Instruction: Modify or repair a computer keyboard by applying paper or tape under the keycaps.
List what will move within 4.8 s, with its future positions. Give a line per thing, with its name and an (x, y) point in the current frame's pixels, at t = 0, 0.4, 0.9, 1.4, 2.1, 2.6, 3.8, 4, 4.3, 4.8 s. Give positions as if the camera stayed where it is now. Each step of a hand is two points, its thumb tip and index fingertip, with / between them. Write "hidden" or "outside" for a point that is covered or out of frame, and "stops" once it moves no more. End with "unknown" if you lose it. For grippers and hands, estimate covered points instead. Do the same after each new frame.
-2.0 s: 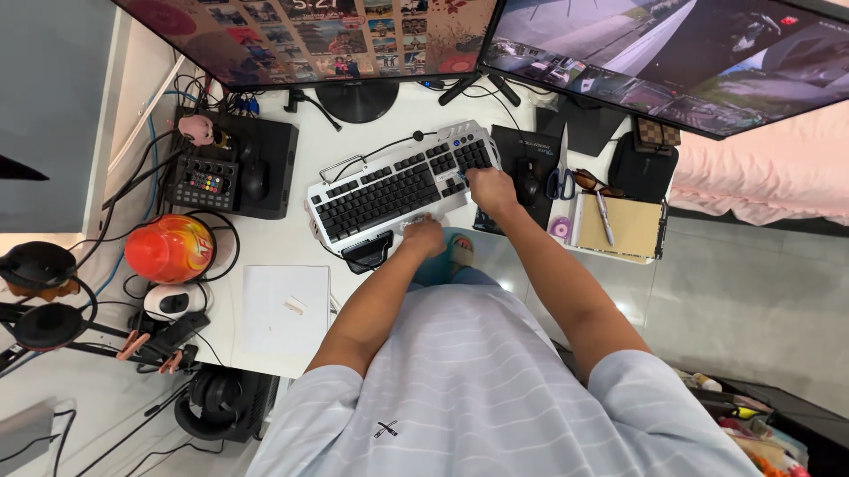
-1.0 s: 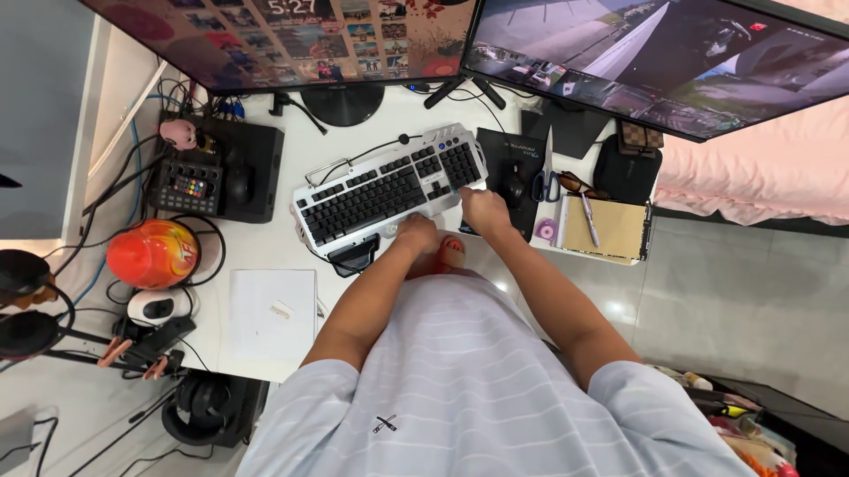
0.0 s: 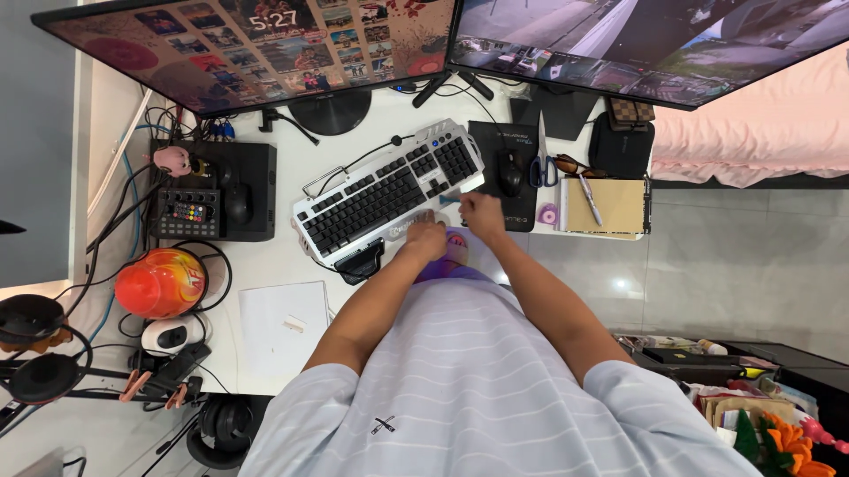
small blue cleaning brush: (452, 199) (467, 199) (470, 193) (476, 195) (465, 136) (477, 160) (436, 137) stops
left hand: (438, 241)/(438, 227) (440, 241)/(441, 225) (440, 236)/(442, 222) (448, 234)/(447, 219) (451, 230)/(449, 213) (454, 232)/(453, 214) (452, 234)/(443, 216) stops
right hand: (461, 201)/(458, 199) (478, 193)/(474, 193) (481, 191)/(478, 189) (488, 184)/(484, 184) (472, 130)/(471, 132) (488, 157)/(483, 158) (447, 130)/(447, 129) (442, 128)/(441, 129) (447, 126)/(444, 128) (451, 129)/(447, 129)

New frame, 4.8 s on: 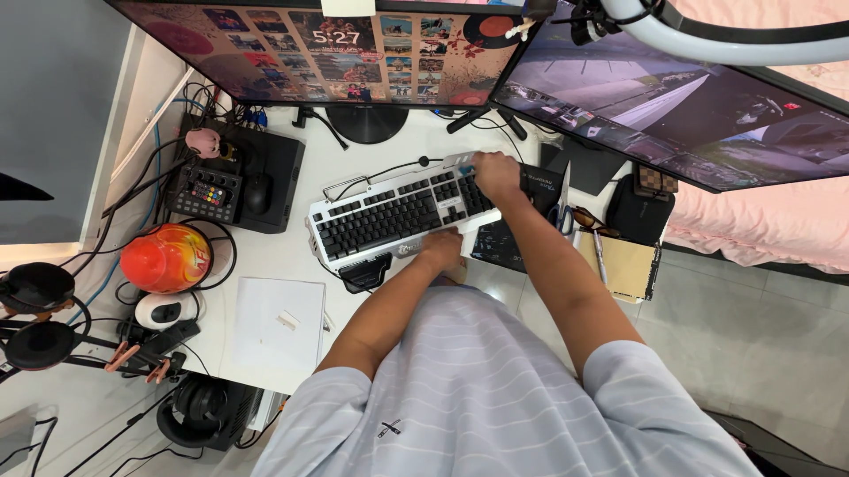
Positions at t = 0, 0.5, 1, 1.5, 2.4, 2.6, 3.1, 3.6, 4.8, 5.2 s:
small blue cleaning brush: (468, 168) (471, 165) (477, 164) (473, 164) (481, 165) (484, 156) (481, 167) (502, 161) (483, 176) (480, 174)
left hand: (460, 261)/(457, 244) (455, 257)/(458, 245) (451, 262)/(456, 245) (463, 264)/(456, 245) (486, 257)/(479, 229) (488, 259)/(481, 233) (489, 258)/(482, 234) (485, 256)/(476, 237) (489, 253)/(485, 248) (491, 254)/(484, 249)
right hand: (482, 165)/(478, 164) (481, 160)/(479, 162) (485, 164)/(485, 160) (485, 160)/(483, 160) (492, 153)/(489, 151) (494, 151)/(494, 151) (493, 162)/(487, 161) (512, 155)/(505, 154) (498, 175)/(487, 173) (499, 175)/(487, 171)

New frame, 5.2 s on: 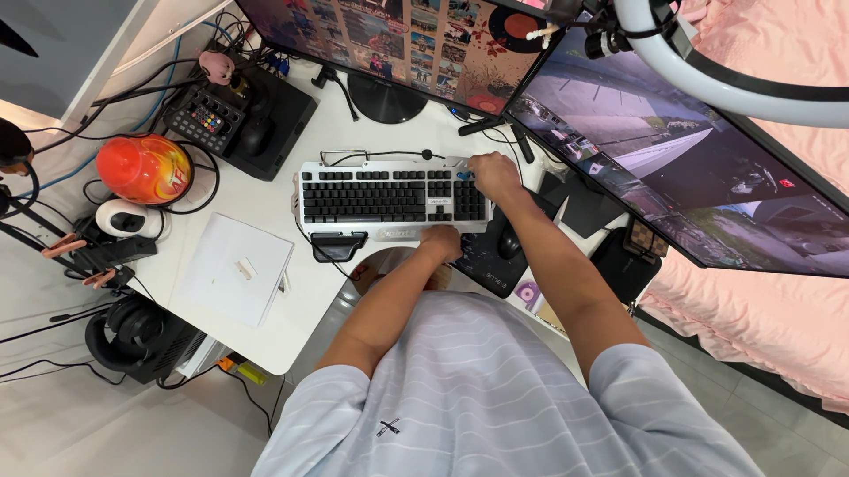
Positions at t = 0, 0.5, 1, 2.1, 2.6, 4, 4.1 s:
small blue cleaning brush: (464, 168) (470, 165) (475, 170) (472, 170) (464, 171) (485, 167) (479, 168)
right hand: (481, 174)/(471, 168) (483, 167)/(476, 165) (486, 173)/(480, 172) (485, 171)/(477, 166) (477, 172)/(471, 168) (503, 172)/(497, 169) (492, 170)/(488, 169)

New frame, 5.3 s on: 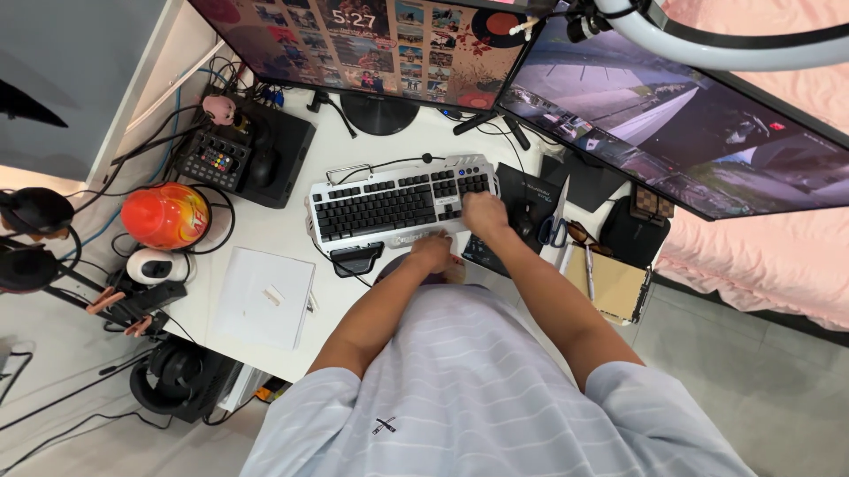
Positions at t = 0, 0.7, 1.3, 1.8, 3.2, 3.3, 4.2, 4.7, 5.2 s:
small blue cleaning brush: (462, 201) (432, 176) (449, 175) (445, 166) (443, 175) (442, 174) (443, 176) (433, 177) (441, 208)
left hand: (452, 262)/(449, 242) (435, 266)/(432, 245) (437, 266)/(437, 245) (434, 263)/(436, 244) (436, 267)/(438, 251) stops
right hand: (471, 205)/(470, 206) (447, 178)/(435, 175) (468, 177)/(452, 173) (453, 163)/(452, 164) (450, 180)/(449, 178) (447, 178)/(446, 177) (448, 179)/(448, 181) (438, 181)/(439, 184) (447, 215)/(445, 216)

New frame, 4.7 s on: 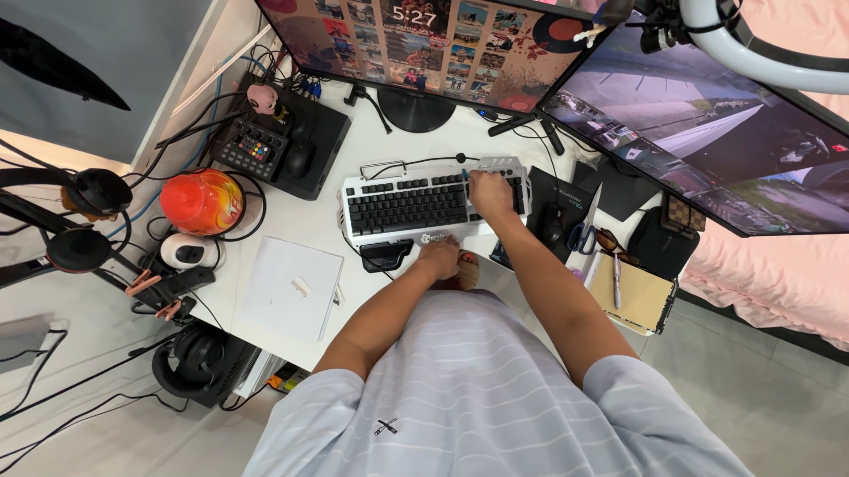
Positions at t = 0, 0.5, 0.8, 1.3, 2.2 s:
small blue cleaning brush: (466, 175) (469, 206) (473, 197) (369, 193) (356, 190)
left hand: (454, 267)/(455, 247) (455, 270)/(456, 246) (449, 266)/(453, 248) (400, 251)/(401, 235) (390, 256)/(386, 243)
right hand: (470, 179)/(471, 182) (475, 213)/(473, 215) (478, 200)/(476, 199) (381, 193)/(375, 188) (382, 191)/(368, 191)

